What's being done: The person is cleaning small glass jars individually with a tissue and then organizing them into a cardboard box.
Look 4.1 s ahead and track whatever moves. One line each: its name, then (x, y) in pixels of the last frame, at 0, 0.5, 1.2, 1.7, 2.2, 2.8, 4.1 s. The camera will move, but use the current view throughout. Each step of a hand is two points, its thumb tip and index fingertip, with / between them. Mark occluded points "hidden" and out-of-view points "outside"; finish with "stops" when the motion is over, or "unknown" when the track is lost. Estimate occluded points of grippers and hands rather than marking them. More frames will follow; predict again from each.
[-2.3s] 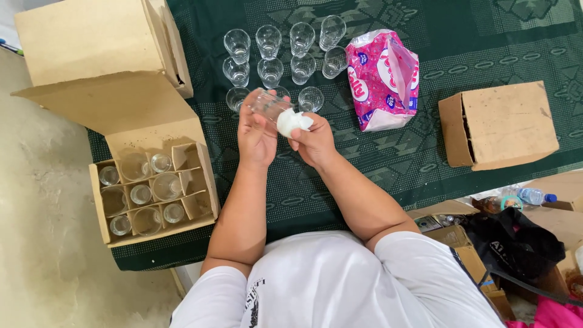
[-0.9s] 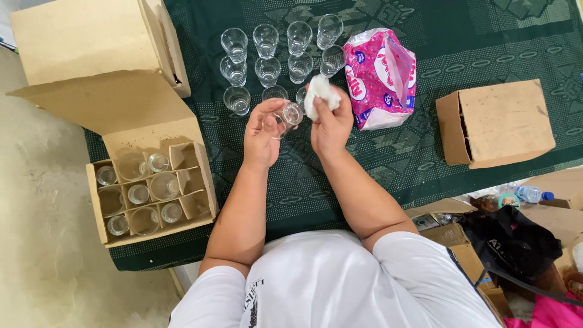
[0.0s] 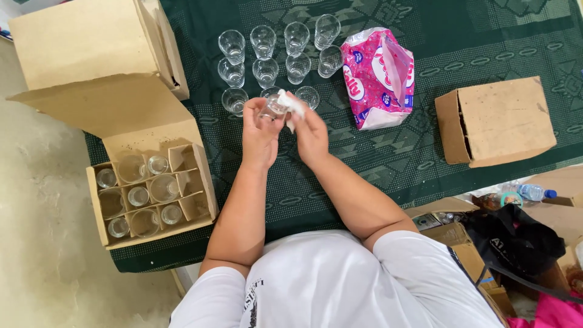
small clear glass: (274, 108) (247, 109) (256, 114) (256, 105) (265, 108) (279, 108) (280, 103)
white tissue: (292, 106) (256, 125) (274, 117) (293, 100) (279, 115) (292, 121) (296, 112)
left hand: (284, 116)/(266, 102) (228, 114)/(251, 108) (235, 113)/(256, 97) (242, 115)/(236, 92) (264, 114)/(253, 104) (283, 124)/(266, 100) (276, 117)/(263, 90)
right hand: (295, 115)/(290, 99) (273, 138)/(258, 138) (277, 126)/(272, 111) (307, 112)/(304, 97) (282, 124)/(277, 104) (298, 117)/(287, 116) (298, 114)/(293, 114)

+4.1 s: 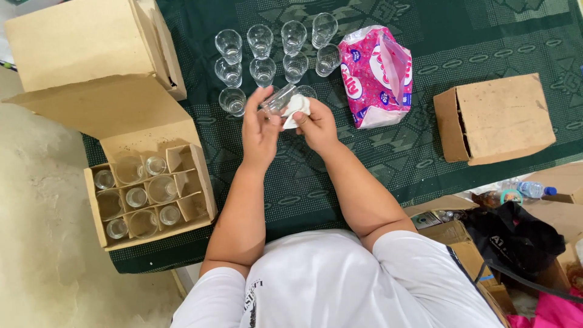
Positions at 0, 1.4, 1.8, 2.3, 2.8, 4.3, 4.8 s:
small clear glass: (279, 101) (278, 106) (268, 119) (274, 113) (265, 123) (247, 106) (290, 122)
white tissue: (295, 110) (293, 111) (277, 133) (288, 117) (275, 134) (278, 111) (288, 106)
left hand: (275, 115)/(262, 88) (281, 115)/(271, 98) (242, 103)/(266, 110) (273, 109)/(274, 103) (251, 107)/(270, 115) (236, 118)/(244, 89) (296, 121)/(276, 104)
right hand: (296, 112)/(292, 112) (295, 117)/(288, 121) (277, 129)/(268, 125) (291, 121)/(280, 118) (280, 132)/(269, 126) (288, 119)/(282, 109) (295, 114)/(292, 108)

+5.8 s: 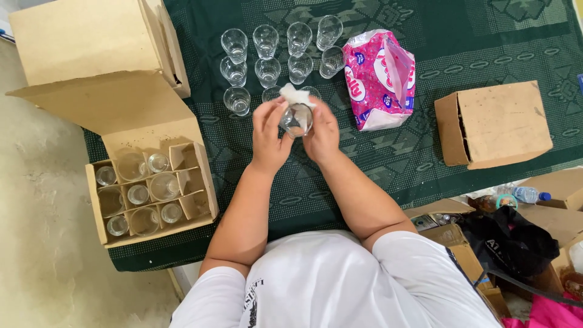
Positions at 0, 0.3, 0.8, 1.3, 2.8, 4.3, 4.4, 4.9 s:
small clear glass: (296, 119) (290, 116) (271, 105) (281, 110) (290, 113) (266, 105) (269, 108) (279, 112)
white tissue: (296, 96) (291, 95) (291, 108) (288, 107) (297, 111) (319, 98) (315, 102) (302, 106)
left hand: (305, 130)/(286, 102) (298, 126)/(279, 99) (282, 116)/(259, 93) (290, 117)/(283, 96) (288, 117)/(301, 107) (282, 118)/(256, 89) (282, 120)/(258, 90) (294, 121)/(277, 92)
right hand: (319, 108)/(306, 98) (311, 108)/(296, 105) (298, 111)/(295, 115) (282, 128)/(290, 125) (286, 134)/(287, 110) (328, 97)/(329, 96) (323, 103)/(324, 102) (301, 113)/(291, 127)

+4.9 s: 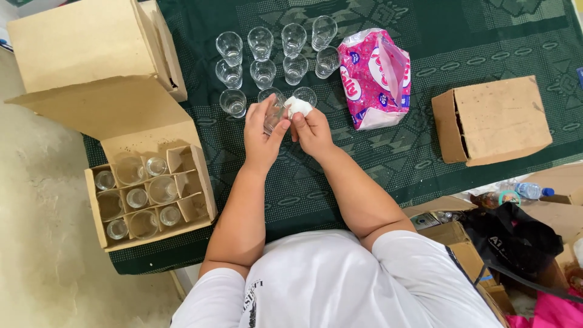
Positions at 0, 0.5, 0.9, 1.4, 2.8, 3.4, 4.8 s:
small clear glass: (275, 113) (276, 108) (281, 109) (283, 106) (289, 105) (286, 108) (331, 97)
white tissue: (298, 107) (300, 106) (307, 105) (307, 103) (312, 99) (310, 101) (355, 89)
left hand: (290, 122)/(273, 93) (284, 117)/(286, 100) (270, 116)/(264, 88) (278, 118)/(271, 94) (294, 121)/(280, 101) (281, 117)/(280, 100) (320, 133)/(313, 101)
right hand: (297, 113)/(288, 128) (300, 109)/(289, 130) (303, 113)/(289, 112) (306, 111)/(291, 113) (316, 105)/(301, 109) (313, 111)/(300, 114) (309, 104)/(338, 82)

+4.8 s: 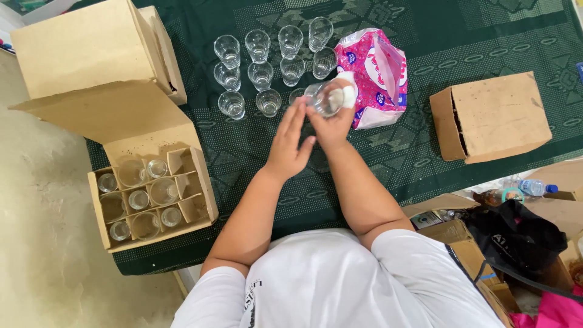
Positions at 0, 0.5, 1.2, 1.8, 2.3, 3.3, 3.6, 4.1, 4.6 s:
small clear glass: (324, 98) (343, 85) (324, 82) stops
white tissue: (345, 90) (361, 88) (354, 91) (317, 107) (267, 134) stops
small clear glass: (171, 217) (171, 217) (171, 217) (171, 217) (171, 217) (171, 217) (171, 217) (165, 209) (167, 204)
left hand: (314, 135)/(305, 103) (349, 136)/(336, 90) (352, 135)/(328, 96) (327, 144)/(309, 113) (281, 157)/(262, 135) (173, 215)/(171, 205) (153, 224)/(143, 219) (166, 223)/(147, 213) (171, 219)/(152, 209)
right hand: (302, 106)/(330, 84) (330, 96)/(355, 76) (341, 101)/(358, 79) (315, 114)/(318, 109) (272, 144)/(272, 140) (231, 179)/(223, 177) (173, 215)/(162, 209) (174, 218)/(161, 205) (179, 215)/(163, 200)

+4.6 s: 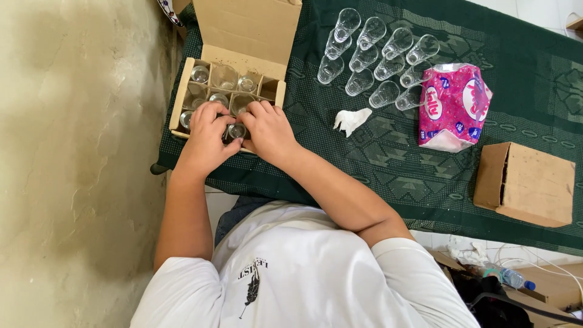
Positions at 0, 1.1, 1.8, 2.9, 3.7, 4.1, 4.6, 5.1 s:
white tissue: (352, 120) (352, 120) (352, 120) (352, 120) (367, 106) (382, 104) (402, 100) (391, 99)
small clear glass: (236, 130) (241, 126) (250, 124) (348, 97) (351, 109) (363, 115) (356, 110) (358, 116)
left hand: (240, 141)/(233, 123) (251, 148)/(238, 110) (261, 140)/(239, 104) (362, 103)/(359, 87) (373, 116)/(368, 97) (383, 119)/(379, 102) (376, 107)/(375, 101) (381, 118)/(372, 98)
right hand: (245, 143)/(244, 121) (241, 137)/(243, 110) (263, 136)/(265, 110) (368, 117)/(369, 108) (365, 120)/(368, 113) (382, 112)/(380, 111) (416, 102)/(417, 92) (387, 110)/(396, 87)

